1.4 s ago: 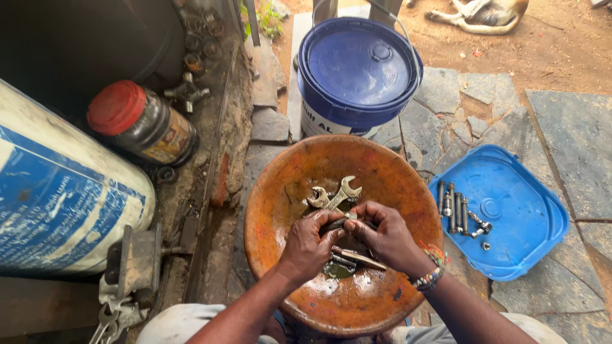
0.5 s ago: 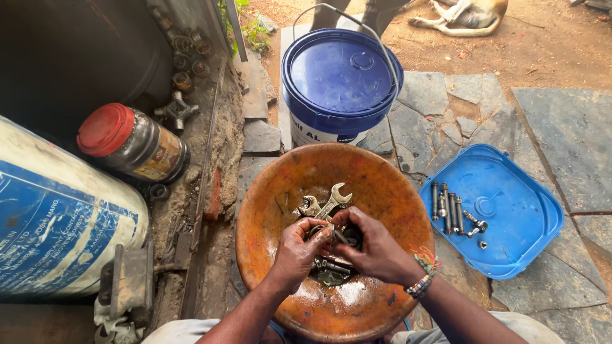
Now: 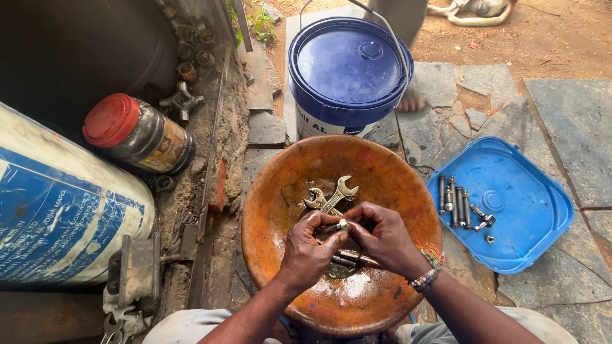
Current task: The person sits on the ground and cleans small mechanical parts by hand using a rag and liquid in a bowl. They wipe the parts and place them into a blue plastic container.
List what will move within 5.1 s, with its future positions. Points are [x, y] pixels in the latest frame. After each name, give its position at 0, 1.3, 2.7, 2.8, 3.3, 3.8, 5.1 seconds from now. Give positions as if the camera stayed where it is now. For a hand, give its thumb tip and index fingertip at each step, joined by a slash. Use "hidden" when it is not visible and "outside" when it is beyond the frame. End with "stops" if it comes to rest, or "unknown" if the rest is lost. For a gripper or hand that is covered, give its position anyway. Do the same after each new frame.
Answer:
small dark oily rag: [330, 229] [333, 235] [352, 216] [355, 218] [353, 223] [355, 225] hidden
left hand: [341, 236]/[337, 227] [338, 241]/[342, 223] [343, 229]/[347, 223] [341, 226]/[346, 222] [334, 221]/[338, 221] [336, 219]/[337, 229] [345, 230]/[344, 231]
right hand: [347, 226]/[345, 222] [347, 229]/[345, 233] [353, 213]/[357, 215] [355, 209]/[358, 213] [344, 225]/[343, 228] [345, 232]/[347, 228] [347, 237]/[346, 238]

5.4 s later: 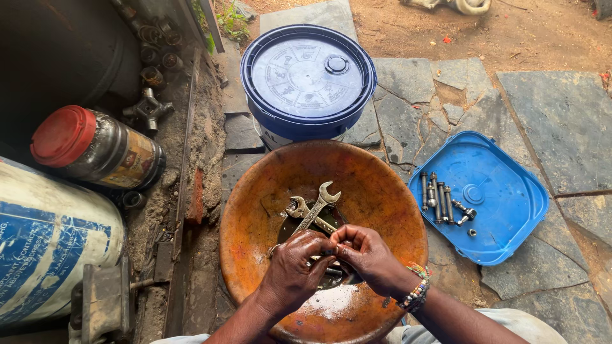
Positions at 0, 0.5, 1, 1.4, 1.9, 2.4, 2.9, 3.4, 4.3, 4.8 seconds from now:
small metal nut: hidden [327, 243] [330, 241] [322, 230] [324, 233] [324, 240] [324, 240] [317, 232] [304, 218] [304, 221]
left hand: [334, 257]/[333, 252] [331, 251]/[331, 247] [331, 245]/[331, 235] [318, 236]/[309, 205] [317, 228]/[315, 206] [331, 246]/[324, 234] [331, 249]/[325, 238] [330, 249]/[327, 240] [299, 226]/[301, 211] [299, 225]/[301, 216]
right hand: [332, 246]/[331, 245] [332, 247]/[334, 247] [339, 239]/[335, 231] [330, 240]/[331, 230] [331, 239]/[329, 231] [331, 240]/[331, 234] [331, 241]/[331, 236] [326, 246]/[326, 235] [357, 219]/[367, 219] [362, 217]/[370, 214]

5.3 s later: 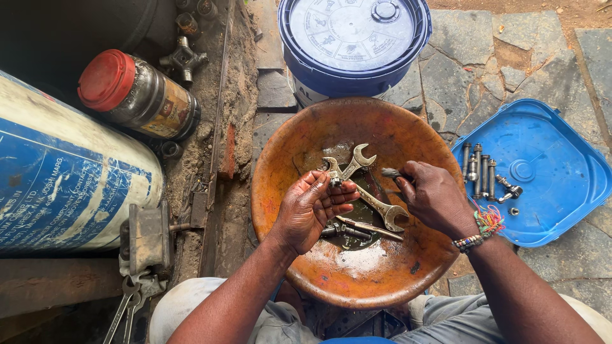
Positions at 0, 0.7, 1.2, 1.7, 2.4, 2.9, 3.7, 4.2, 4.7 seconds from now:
small metal nut: [334, 179] [334, 183] [339, 187] [357, 201] [329, 189] [324, 186] [344, 200] [349, 202] [352, 202]
small dark oily rag: [393, 174] [375, 188] [362, 198] [363, 185] [370, 174] stops
left hand: [321, 175]/[332, 180] [343, 185]/[340, 179] [342, 197]/[339, 179] [358, 210]/[356, 198] [338, 195]/[334, 182] [332, 193]/[326, 179] [348, 213]/[345, 196] [347, 213]/[346, 197] [353, 209]/[354, 194]
right hand: [398, 180]/[405, 181] [364, 224]/[347, 212] [372, 204]/[361, 193] [360, 182]/[361, 181] [361, 219]/[357, 214] [358, 229]/[353, 222] [364, 199]/[360, 189] [366, 194]/[363, 192] [365, 194]/[360, 194]

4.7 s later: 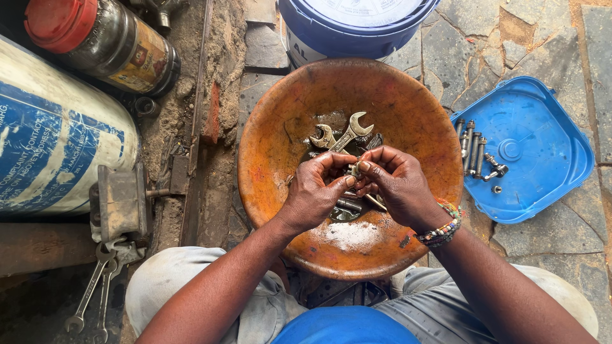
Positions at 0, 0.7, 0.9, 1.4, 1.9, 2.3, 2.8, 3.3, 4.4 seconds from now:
right hand: [367, 164]/[361, 164] [363, 166]/[364, 166] [362, 165]/[362, 167] [360, 169]/[363, 171] [362, 165]/[366, 169] stops

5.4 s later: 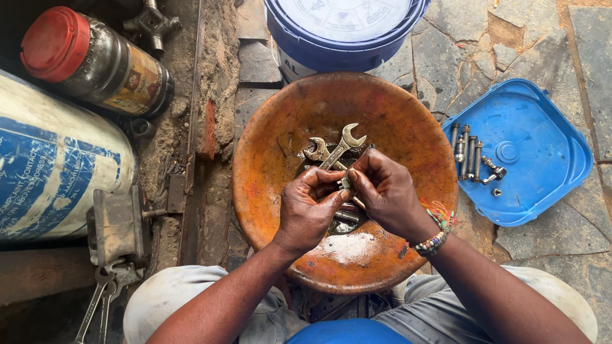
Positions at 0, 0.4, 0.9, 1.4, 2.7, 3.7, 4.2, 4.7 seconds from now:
left hand: [347, 192]/[344, 178] [350, 193]/[347, 178] [347, 195]/[344, 178] [349, 196]/[348, 176] [343, 202]/[344, 178] [345, 196]/[346, 176] [346, 195]/[338, 186] [341, 198]/[335, 189]
right hand: [352, 175]/[358, 181] [354, 175]/[358, 180] [353, 180]/[356, 184] [357, 174]/[360, 177] [343, 194]/[355, 198] [349, 183]/[355, 187] [347, 183]/[349, 185] [345, 187]/[345, 189]

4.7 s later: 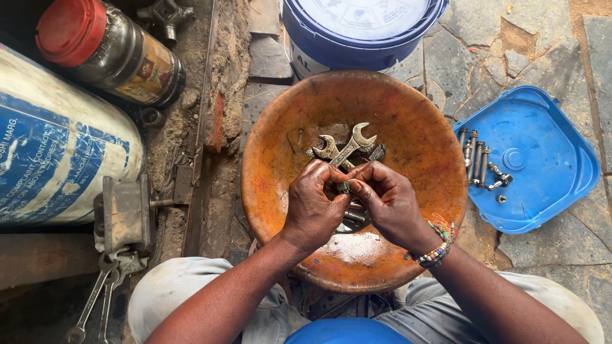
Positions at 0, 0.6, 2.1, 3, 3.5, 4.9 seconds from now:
small metal nut: [342, 187] [347, 186] [352, 175] [356, 179] [361, 183] [356, 176]
left hand: [347, 196]/[342, 187] [355, 193]/[343, 185] [352, 185]/[349, 183] [356, 193]/[350, 190] [360, 196]/[353, 194] [358, 189]/[351, 188]
right hand: [352, 185]/[352, 187] [364, 173]/[359, 178] [367, 174]/[363, 177] [361, 167]/[364, 174] [365, 163]/[366, 169] [372, 167]/[370, 174]

